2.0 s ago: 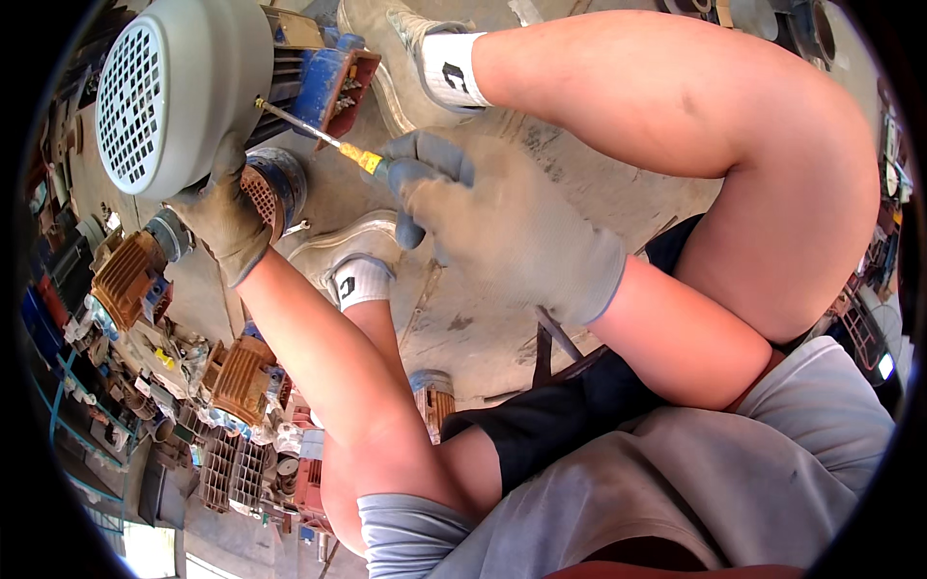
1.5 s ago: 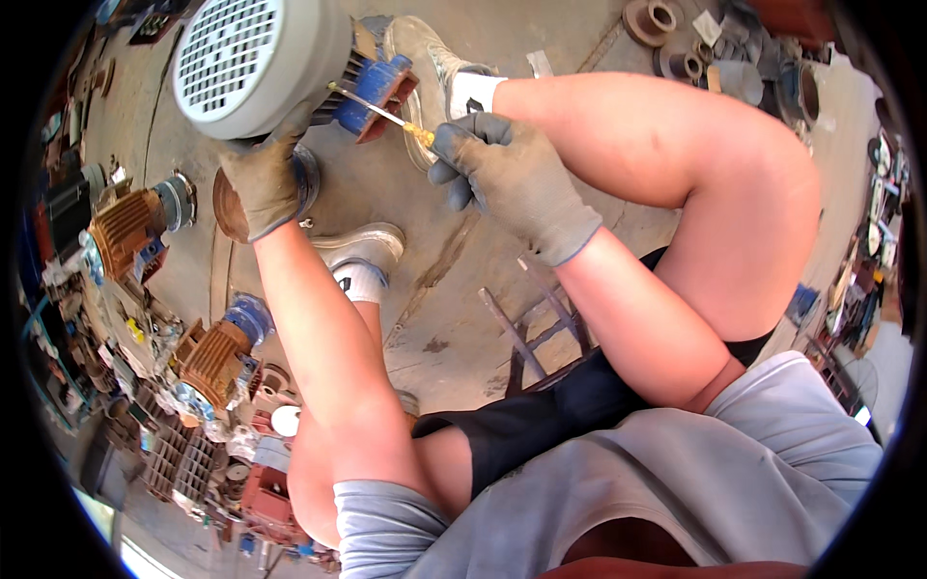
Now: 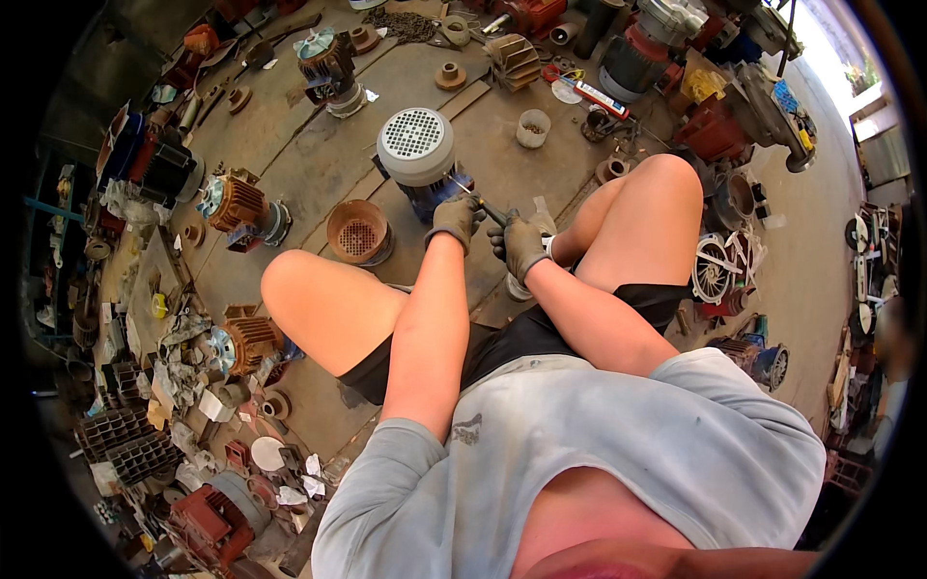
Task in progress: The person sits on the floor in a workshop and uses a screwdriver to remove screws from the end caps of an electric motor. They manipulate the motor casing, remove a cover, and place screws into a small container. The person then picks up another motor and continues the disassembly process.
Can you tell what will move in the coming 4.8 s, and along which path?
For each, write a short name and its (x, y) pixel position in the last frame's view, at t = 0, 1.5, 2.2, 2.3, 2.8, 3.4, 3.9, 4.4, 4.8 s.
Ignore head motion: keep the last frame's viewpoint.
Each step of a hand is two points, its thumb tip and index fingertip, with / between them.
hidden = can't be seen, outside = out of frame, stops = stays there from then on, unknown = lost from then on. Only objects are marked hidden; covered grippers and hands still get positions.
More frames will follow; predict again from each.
left hand: (473, 194)/(479, 193) (466, 188)/(474, 186) (464, 190)/(471, 188) (463, 189)/(468, 188) (462, 187)/(467, 188) (461, 189)/(464, 191) (418, 131)/(375, 129) (453, 150)/(424, 124) (413, 140)/(365, 139)
right hand: (507, 212)/(500, 214) (497, 214)/(485, 217) (491, 212)/(490, 214) (492, 212)/(488, 218) (489, 211)/(495, 208) (490, 211)/(481, 219) (480, 210)/(470, 221) (478, 223)/(481, 215) (476, 216)/(479, 214)

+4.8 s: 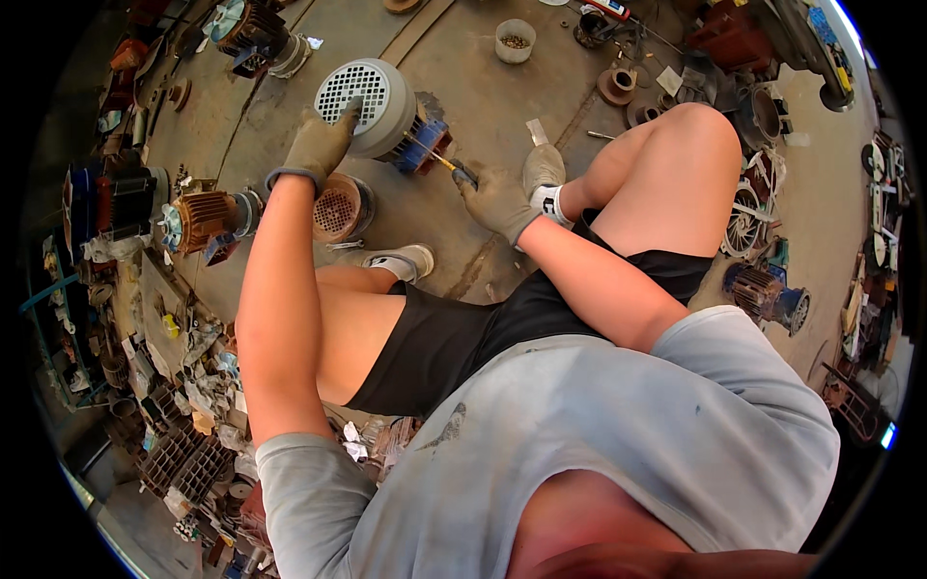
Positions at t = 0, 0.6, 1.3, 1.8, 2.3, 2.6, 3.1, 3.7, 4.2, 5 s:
yellow and black screwdriver: (448, 165) (448, 162) (446, 162) (444, 161) (445, 159) (443, 161) (439, 79) (345, 24) (385, 51) (474, 201)
blue electric motor with grey fan cover: (380, 117) (381, 114) (377, 115) (380, 113) (383, 111) (379, 114) (378, 114) (365, 98) (418, 118) (405, 116)
left hand: (360, 102)/(307, 111) (377, 104)/(305, 109) (370, 105)/(315, 113) (376, 103)/(312, 111) (379, 106)/(307, 111) (374, 109)/(317, 114) (341, 93)/(323, 109) (324, 68)/(327, 68) (369, 87)/(365, 111) (353, 91)/(342, 111)
right hand: (458, 176)/(464, 168) (457, 172)/(461, 166) (454, 174)/(461, 163) (455, 172)/(453, 169) (457, 170)/(449, 170) (454, 170)/(441, 175) (441, 109)/(449, 81) (355, 40)/(360, 21) (399, 63)/(396, 42) (477, 218)/(479, 221)

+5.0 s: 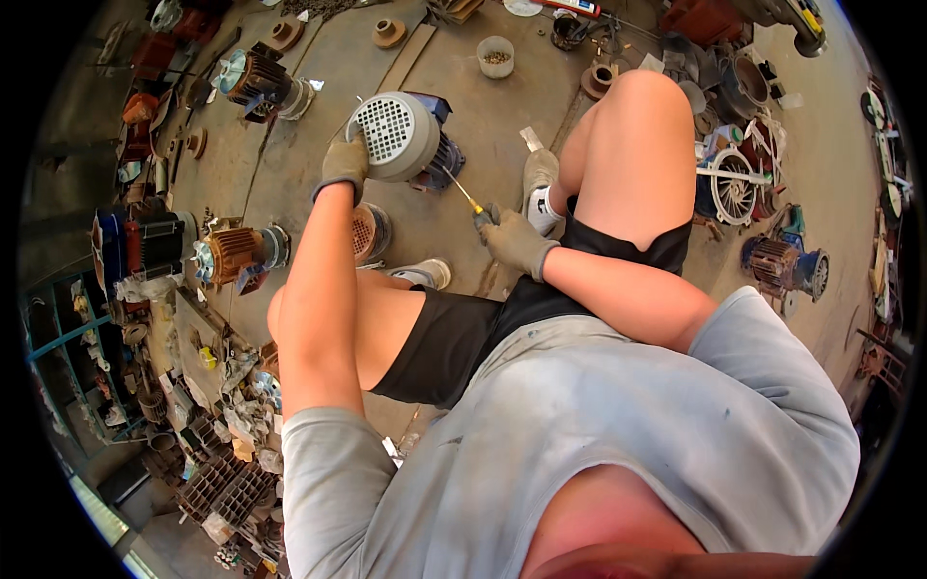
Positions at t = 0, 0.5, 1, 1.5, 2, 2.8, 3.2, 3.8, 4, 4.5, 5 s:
yellow and black screwdriver: (477, 208) (461, 208) (462, 201) (461, 204) (464, 202) (459, 197) stops
left hand: (357, 124)/(351, 143) (452, 184)/(457, 194) (453, 186)/(460, 184) (451, 185)/(457, 185) (450, 183)/(457, 181) (448, 180)/(452, 181) (450, 180)/(455, 179) (450, 180)/(433, 192) (437, 195)/(414, 196) (428, 186)/(417, 185) (430, 188)/(417, 188)
right hand: (480, 223)/(484, 226) (464, 224)/(465, 226) (465, 218)/(466, 219) (466, 218)/(465, 219) (472, 213)/(470, 213) (470, 201)/(456, 215) (468, 206)/(471, 205) (470, 201)/(473, 199) (467, 202)/(471, 201) (463, 195)/(457, 210) (468, 199)/(466, 205)

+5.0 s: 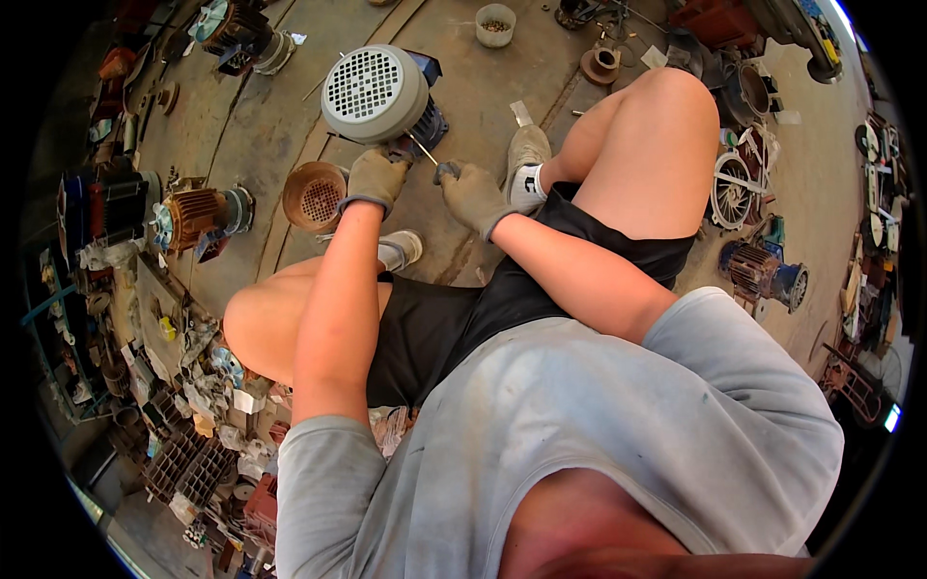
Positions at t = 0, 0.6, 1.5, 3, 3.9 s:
yellow and black screwdriver: (437, 165) (440, 164) (350, 8) (459, 140) (390, 208)
blue electric motor with grey fan cover: (384, 100) (384, 100) (368, 86) (387, 109) (388, 111)
left hand: (406, 155)/(391, 155) (403, 171)/(383, 164) (329, 41)/(343, 44) (331, 103)/(348, 114) (393, 236)/(402, 242)
right hand: (447, 171)/(444, 177) (448, 169)/(439, 186) (353, 21)/(363, 7) (452, 146)/(442, 153) (391, 218)/(390, 217)

